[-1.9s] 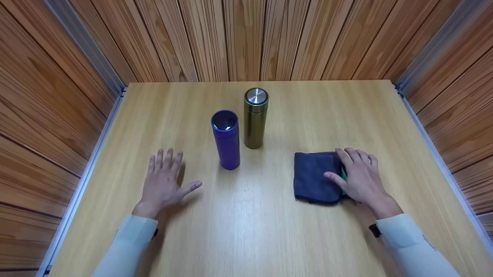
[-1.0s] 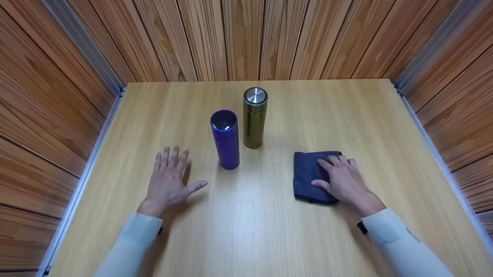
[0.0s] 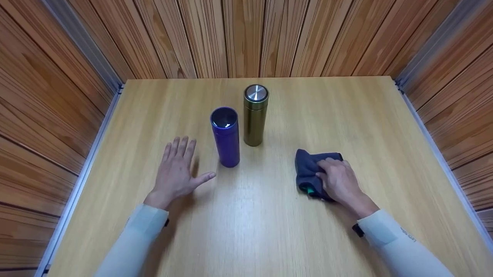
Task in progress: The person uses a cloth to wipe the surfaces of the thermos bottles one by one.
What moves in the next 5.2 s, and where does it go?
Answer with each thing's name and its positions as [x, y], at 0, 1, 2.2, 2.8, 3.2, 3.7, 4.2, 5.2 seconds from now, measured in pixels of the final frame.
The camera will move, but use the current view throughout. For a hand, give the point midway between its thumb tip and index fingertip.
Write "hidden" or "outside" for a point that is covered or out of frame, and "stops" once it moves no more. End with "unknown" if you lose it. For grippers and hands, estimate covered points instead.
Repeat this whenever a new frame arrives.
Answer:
purple thermos bottle: [226, 138] [226, 138] [229, 141] [236, 145] [240, 149] [250, 152] [255, 154] [254, 153]
dark blue cloth: [313, 174] [314, 174] [311, 173] [309, 174] [307, 173] [305, 171] [297, 164] [271, 156]
left hand: [207, 157] [223, 130] [235, 125] [242, 130] [248, 133] [258, 139] [263, 140] [263, 138]
right hand: [322, 170] [324, 171] [320, 170] [318, 170] [318, 169] [316, 166] [308, 160] [279, 146]

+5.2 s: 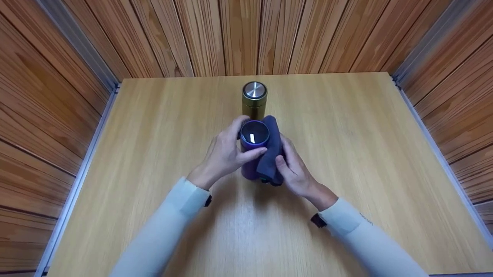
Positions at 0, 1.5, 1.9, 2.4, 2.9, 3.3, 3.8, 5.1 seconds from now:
dark blue cloth: [270, 153] [269, 155] [270, 149] [272, 146] [267, 155] [265, 156] [271, 149] [268, 164]

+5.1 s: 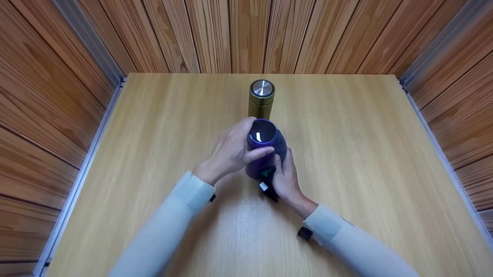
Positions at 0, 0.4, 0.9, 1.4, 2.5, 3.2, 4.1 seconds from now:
dark blue cloth: [273, 163] [266, 169] [267, 170] [272, 165] [279, 152] [278, 138] [279, 149]
right hand: [280, 149] [273, 159] [272, 165] [271, 157] [283, 141] [278, 124] [275, 127]

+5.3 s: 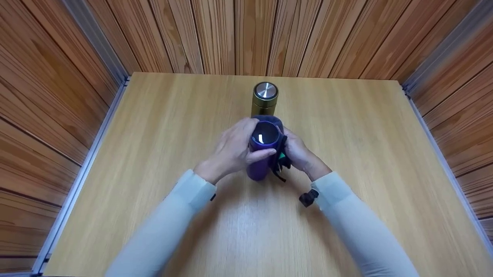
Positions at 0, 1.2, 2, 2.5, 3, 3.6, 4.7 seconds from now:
dark blue cloth: [281, 145] [282, 144] [281, 151] [280, 161] [281, 169] [281, 165] [279, 174]
right hand: [273, 127] [276, 127] [275, 131] [269, 140] [271, 141] [270, 145] [281, 147]

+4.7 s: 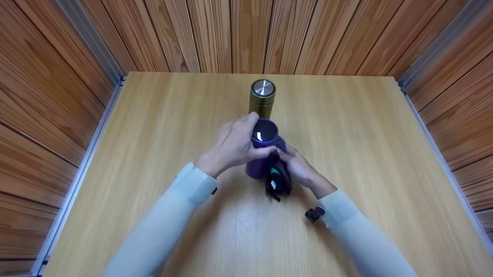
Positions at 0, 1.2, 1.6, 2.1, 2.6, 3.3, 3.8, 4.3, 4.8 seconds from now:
dark blue cloth: [277, 171] [272, 164] [270, 162] stops
right hand: [279, 144] [274, 153] [273, 150] [274, 153] [273, 155] [269, 152] [272, 153] [268, 153] [270, 157]

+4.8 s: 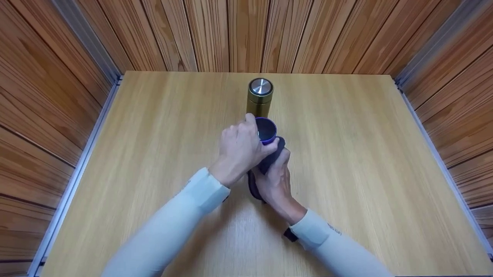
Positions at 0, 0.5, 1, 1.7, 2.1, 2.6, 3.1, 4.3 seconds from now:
purple thermos bottle: [263, 145] [264, 144] [265, 144] [264, 144] [264, 145] [262, 146] [260, 146] [257, 165]
dark blue cloth: [266, 163] [265, 164] [264, 166] [263, 167] [262, 168] [264, 169] [273, 161] [268, 134]
right hand: [267, 155] [265, 156] [265, 160] [263, 160] [264, 164] [265, 165] [273, 155] [263, 125]

